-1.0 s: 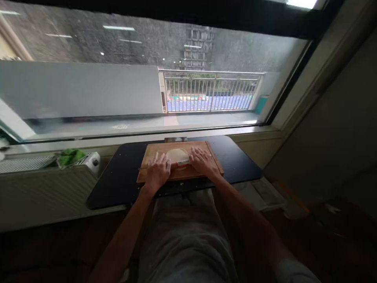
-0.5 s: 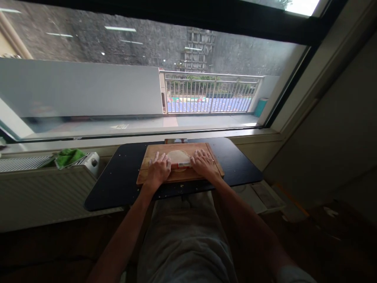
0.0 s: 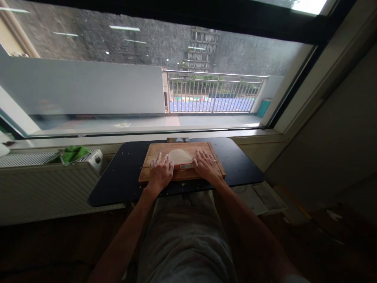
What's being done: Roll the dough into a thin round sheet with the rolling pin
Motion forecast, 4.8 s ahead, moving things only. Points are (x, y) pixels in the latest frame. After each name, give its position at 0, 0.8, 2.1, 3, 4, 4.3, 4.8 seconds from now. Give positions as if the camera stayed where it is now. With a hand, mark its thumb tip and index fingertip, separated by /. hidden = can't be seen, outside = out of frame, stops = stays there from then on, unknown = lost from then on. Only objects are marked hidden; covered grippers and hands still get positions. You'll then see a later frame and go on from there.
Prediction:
left hand: (171, 162)/(171, 158) (170, 155)/(170, 151) (172, 168)/(172, 161) (173, 167)/(173, 162) (170, 156)/(170, 157) stops

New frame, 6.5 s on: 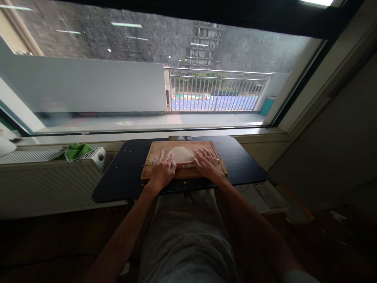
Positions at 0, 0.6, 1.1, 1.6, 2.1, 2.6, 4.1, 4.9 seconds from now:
left hand: (174, 162)/(175, 155) (173, 154)/(173, 151) (174, 155)/(174, 152) (174, 151)/(174, 151) (183, 164)/(178, 148) (182, 165)/(177, 150) (176, 162)/(179, 155) (176, 161)/(177, 156)
right hand: (195, 159)/(194, 150) (194, 155)/(192, 147) (194, 156)/(191, 151) (187, 166)/(184, 153) (187, 163)/(185, 155) (188, 160)/(184, 151) (198, 159)/(195, 150) (198, 156)/(196, 156)

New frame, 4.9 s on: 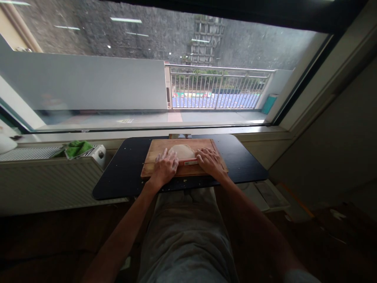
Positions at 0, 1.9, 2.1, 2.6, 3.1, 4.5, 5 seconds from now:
wooden rolling pin with red label: (184, 163) (185, 147) (185, 153) (183, 153) (184, 157) (182, 160) (184, 157)
left hand: (176, 159)/(177, 154) (180, 151)/(180, 144) (184, 147)/(183, 143) (177, 148)/(178, 142) (175, 152)/(177, 148) (177, 155)/(175, 149) (174, 148)/(175, 143)
right hand: (198, 154)/(196, 154) (197, 149)/(196, 146) (196, 154)/(194, 151) (192, 147)/(191, 148) (198, 151)/(195, 145) (195, 151)/(195, 142) (195, 155)/(194, 147)

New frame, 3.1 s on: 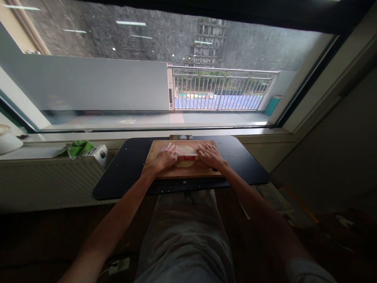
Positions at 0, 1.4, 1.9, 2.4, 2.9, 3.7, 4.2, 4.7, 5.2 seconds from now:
left hand: (176, 153)/(178, 149) (177, 157)/(176, 151) (175, 149)/(176, 144) (175, 150)/(176, 144) (172, 150)/(172, 144) (168, 156)/(169, 154) (170, 149)/(171, 140) (167, 155)/(165, 146) (170, 151)/(169, 144)
right hand: (199, 152)/(196, 147) (195, 152)/(196, 144) (196, 157)/(195, 148) (185, 168)/(186, 154) (186, 168)/(186, 156) (202, 160)/(203, 151) (203, 158)/(204, 149) (203, 161)/(203, 149) (202, 154)/(203, 147)

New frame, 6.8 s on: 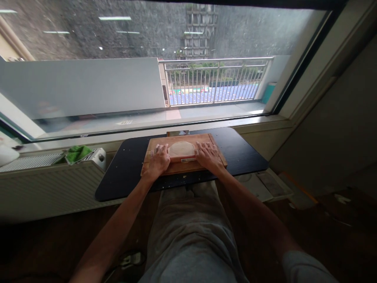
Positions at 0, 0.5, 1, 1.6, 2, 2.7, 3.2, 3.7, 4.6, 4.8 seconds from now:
left hand: (165, 153)/(166, 145) (166, 149)/(168, 142) (167, 147)/(169, 141) (165, 151)/(166, 145) (167, 146)/(168, 141) (169, 151)/(168, 146) (171, 149)/(171, 147) (170, 150)/(169, 145) (171, 149)/(170, 146) (172, 146)/(171, 144)

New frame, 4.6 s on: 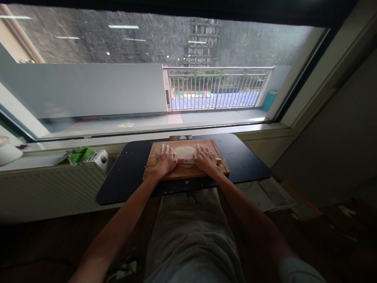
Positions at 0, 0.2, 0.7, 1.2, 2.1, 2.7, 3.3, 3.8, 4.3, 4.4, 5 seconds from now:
left hand: (174, 153)/(172, 149) (175, 150)/(173, 148) (173, 158)/(171, 151) (174, 151)/(175, 144) (174, 150)/(174, 146) (175, 156)/(174, 148) (177, 157)/(176, 151) (183, 166)/(179, 154) (186, 169)/(183, 156) (183, 166)/(180, 154) (177, 152)/(173, 146)

